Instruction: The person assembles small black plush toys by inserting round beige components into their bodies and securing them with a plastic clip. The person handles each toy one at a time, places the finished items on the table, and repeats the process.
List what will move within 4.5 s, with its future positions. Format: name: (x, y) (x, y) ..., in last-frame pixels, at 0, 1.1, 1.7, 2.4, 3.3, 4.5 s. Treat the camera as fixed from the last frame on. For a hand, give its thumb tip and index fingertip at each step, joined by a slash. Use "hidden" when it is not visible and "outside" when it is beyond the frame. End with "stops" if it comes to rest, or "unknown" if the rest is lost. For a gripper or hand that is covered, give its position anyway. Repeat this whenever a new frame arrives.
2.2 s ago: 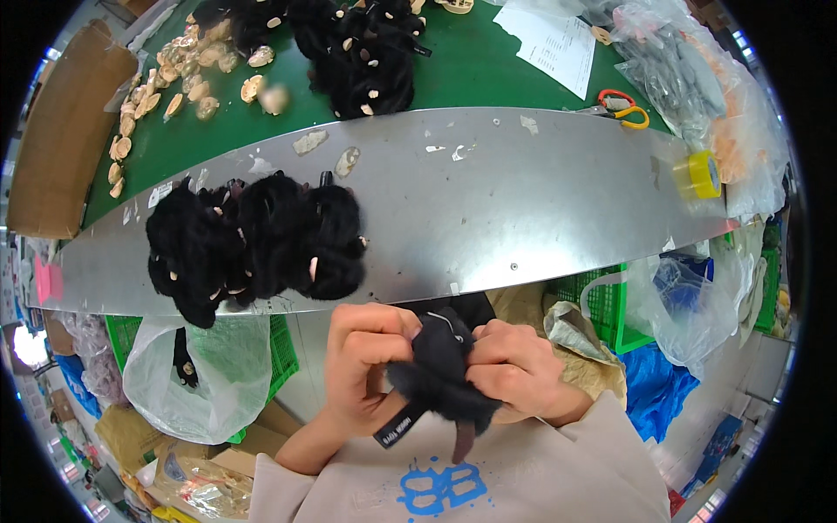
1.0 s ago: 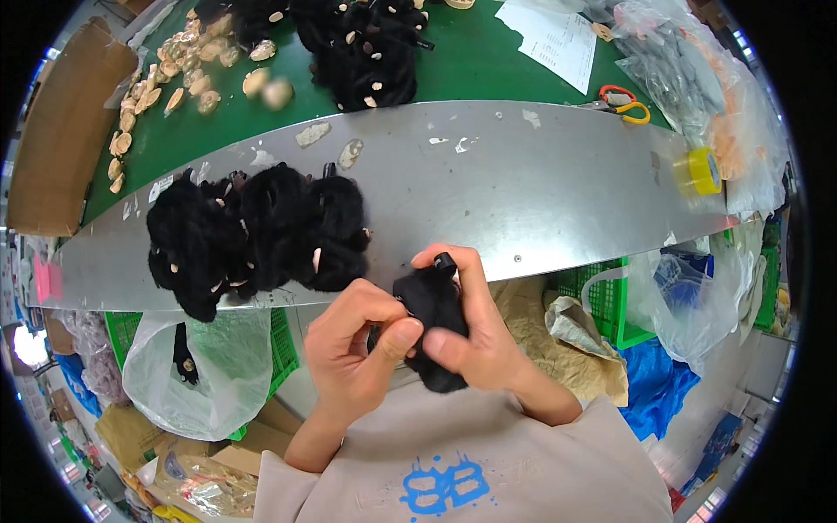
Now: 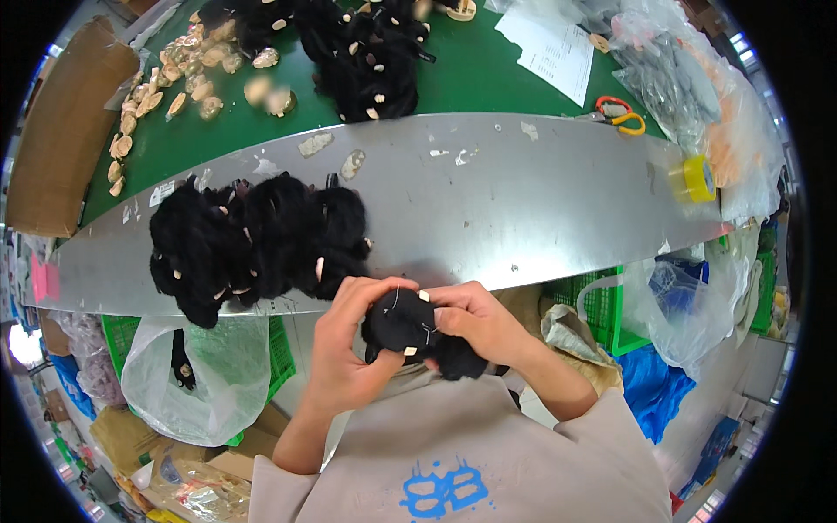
black plush toy: (416, 333) (411, 272) (384, 333) (381, 300) (392, 275) (297, 228)
beige slotted plastic clip: (460, 9) (436, 86) (408, 375) (400, 318) (410, 295) hidden
left hand: (404, 341)/(403, 288) (395, 275)/(387, 252) (432, 329)/(378, 294) (375, 302)/(366, 297) (398, 282)/(388, 287) (320, 226)/(278, 194)
right hand: (433, 319)/(402, 321) (472, 135)/(439, 74) (387, 322)/(415, 305) (378, 324)/(418, 277) (426, 235)/(410, 243) (502, 236)/(497, 212)

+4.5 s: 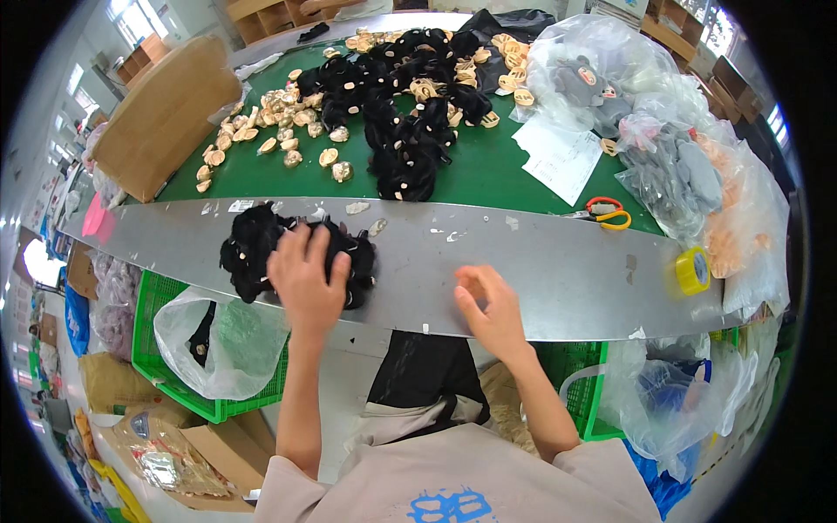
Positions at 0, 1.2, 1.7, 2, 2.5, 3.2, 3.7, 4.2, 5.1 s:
black plush toy: hidden (411, 185) (388, 272) (398, 303) (379, 313) (402, 286) (381, 296) (371, 320) (375, 311)
round gold-beige component: (341, 171) hidden (417, 322) (446, 289) (447, 299) (447, 312) (418, 333) (420, 322) (419, 316)
small clump of black plush toys: (405, 170) (405, 170) (385, 214) (407, 240) (419, 202) (408, 181) stops
left hand: (342, 258)/(321, 230) (411, 311)/(400, 275) (383, 294)/(390, 270) (390, 312)/(402, 284) (387, 327)/(389, 291) (377, 300)/(366, 264) (379, 310)/(378, 276) (353, 292)/(365, 274) (388, 308)/(372, 279)
right hand: (460, 292)/(462, 275) (426, 201)/(421, 182) (403, 329)/(387, 312) (429, 286)/(436, 240) (433, 206)/(429, 194) (417, 300)/(433, 310) (402, 332)/(403, 305) (419, 311)/(427, 295) (417, 304)/(408, 299)

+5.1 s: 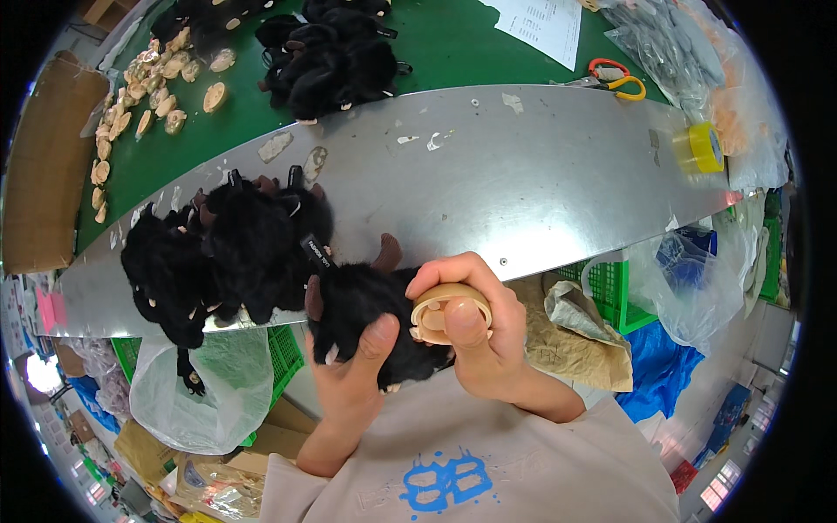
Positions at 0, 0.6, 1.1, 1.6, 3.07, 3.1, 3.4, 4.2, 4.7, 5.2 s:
black plush toy: (370, 318) (373, 302) (392, 318) (399, 323) (374, 315) (374, 315) (377, 314) (404, 320) (405, 331) (429, 405)
round gold-beige component: (449, 314) (425, 289) (433, 309) (444, 317) (411, 305) (412, 303) (417, 294) (447, 318) (424, 353) (436, 378)
left hand: (391, 317)/(341, 258) (397, 308)/(372, 282) (392, 309)/(380, 272) (374, 304)/(392, 289) (376, 307)/(363, 278) (376, 306)/(362, 277) (381, 307)/(360, 281) (421, 337)/(407, 294) (399, 345)/(387, 311) (399, 419)/(405, 380)
right hand: (449, 311)/(418, 285) (396, 291)/(413, 250) (395, 321)/(410, 276) (438, 307)/(417, 290) (389, 299)/(392, 257) (387, 298)/(392, 255) (390, 281)/(395, 243) (467, 334)/(424, 271) (417, 378)/(426, 325) (420, 436)/(423, 411)

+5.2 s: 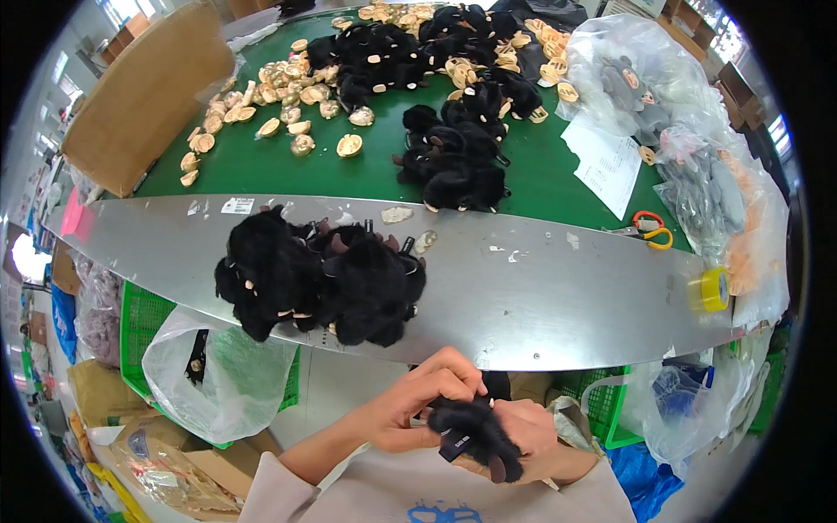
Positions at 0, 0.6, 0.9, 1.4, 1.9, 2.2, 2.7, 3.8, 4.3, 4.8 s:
black plush toy: (475, 434) (484, 422) (484, 419) (487, 443) (471, 451) (483, 427) (472, 403) (500, 425) (487, 382) (474, 372)
round gold-beige component: (482, 418) (496, 441) hidden hidden hidden hidden hidden hidden hidden hidden
left hand: (449, 440)/(467, 410) (469, 438)/(458, 419) (482, 440)/(467, 414) (469, 446)/(469, 436) (461, 469)/(454, 442) (478, 432)/(459, 422) (498, 413)/(445, 392) (491, 423)/(509, 428) (480, 408)/(466, 329) (468, 385)/(461, 333)
right hand: (453, 462)/(469, 437) (479, 460)/(482, 419) (466, 442)/(487, 413) (478, 452)/(494, 438) (478, 465)/(499, 460) (487, 429)/(505, 425) (469, 428)/(491, 416) (495, 443)/(508, 401) (498, 411)/(499, 397) (485, 390)/(509, 340)

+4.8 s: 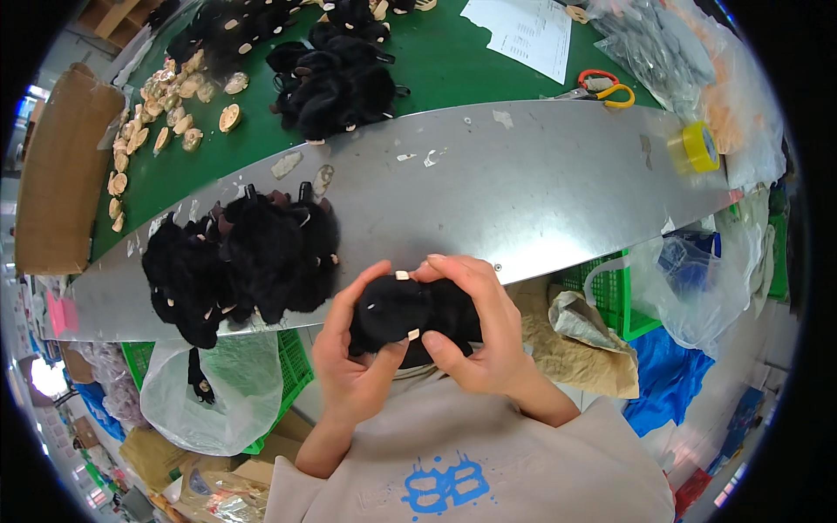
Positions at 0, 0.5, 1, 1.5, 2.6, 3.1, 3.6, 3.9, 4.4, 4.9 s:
black plush toy: (408, 316) (413, 288) (405, 293) (414, 297) (416, 385) (388, 363) (373, 351) (379, 343) (394, 327) (414, 301)
beige slotted plastic clip: outside outside (429, 2) (463, 207) (388, 385) (389, 364) (373, 380) (368, 359) (397, 336) (409, 304)
left hand: (410, 331)/(379, 272) (408, 303)/(388, 275) (410, 309)/(382, 278) (404, 313)/(387, 279) (397, 377)/(406, 328) (409, 381)/(391, 344) (416, 347)/(357, 320) (413, 339)/(357, 309) (368, 329)/(375, 324) (410, 304)/(391, 307)
right hand: (429, 334)/(434, 266) (487, 131)/(485, 96) (438, 12)/(439, 6) (472, 249)/(451, 205) (428, 391)/(368, 350) (434, 376)/(383, 353) (349, 320)/(384, 325) (369, 267)/(393, 306) (392, 345)/(436, 301) (436, 276)/(411, 251)

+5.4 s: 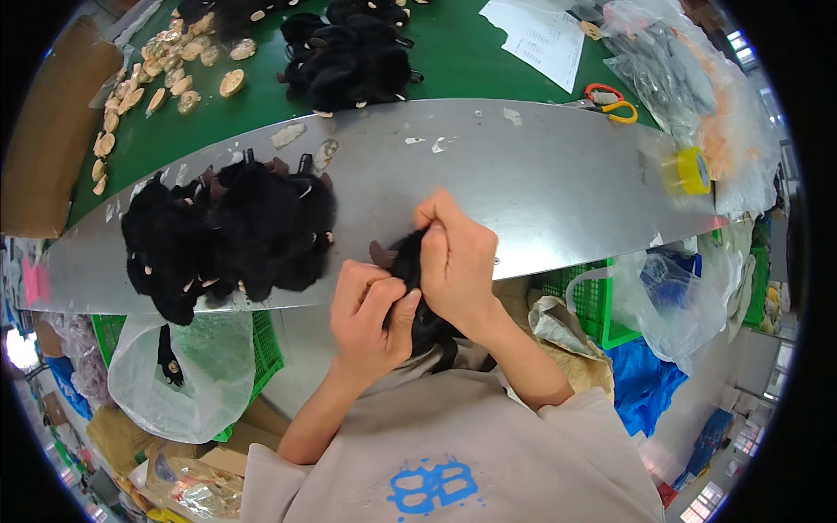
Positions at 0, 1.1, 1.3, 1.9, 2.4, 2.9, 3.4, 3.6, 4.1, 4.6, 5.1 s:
black plush toy: (412, 285) (152, 241) (158, 248) hidden hidden hidden hidden hidden hidden hidden hidden
large bunch of black plush toys: (226, 235) (226, 235) (226, 235) (229, 206) (270, 243) (288, 205) (329, 174) (403, 140) (416, 157) (216, 346) hidden
white translucent plastic bag: (180, 377) (180, 377) (180, 377) (180, 377) (180, 377) (180, 377) (180, 377) (180, 377) (180, 377) (179, 376) (163, 391)
left hand: (417, 285)/(398, 292) (159, 267)/(123, 241) (123, 255)/(120, 229) (215, 255)/(192, 216) (214, 303)/(209, 237) (227, 250)/(207, 212) (279, 273)/(236, 220) (297, 244)/(277, 212) (174, 391)/(142, 402) (170, 430)/(159, 433) (138, 453)/(137, 435)
right hand: (435, 222)/(426, 220) (437, 231)/(425, 210) (400, 230)/(384, 198) (233, 271)/(233, 252) (283, 286)/(276, 245) (319, 239)/(311, 238) (344, 209)/(333, 205) (404, 179)/(393, 176) (427, 248)/(408, 225) (255, 382)/(249, 376) (186, 394)/(174, 376)

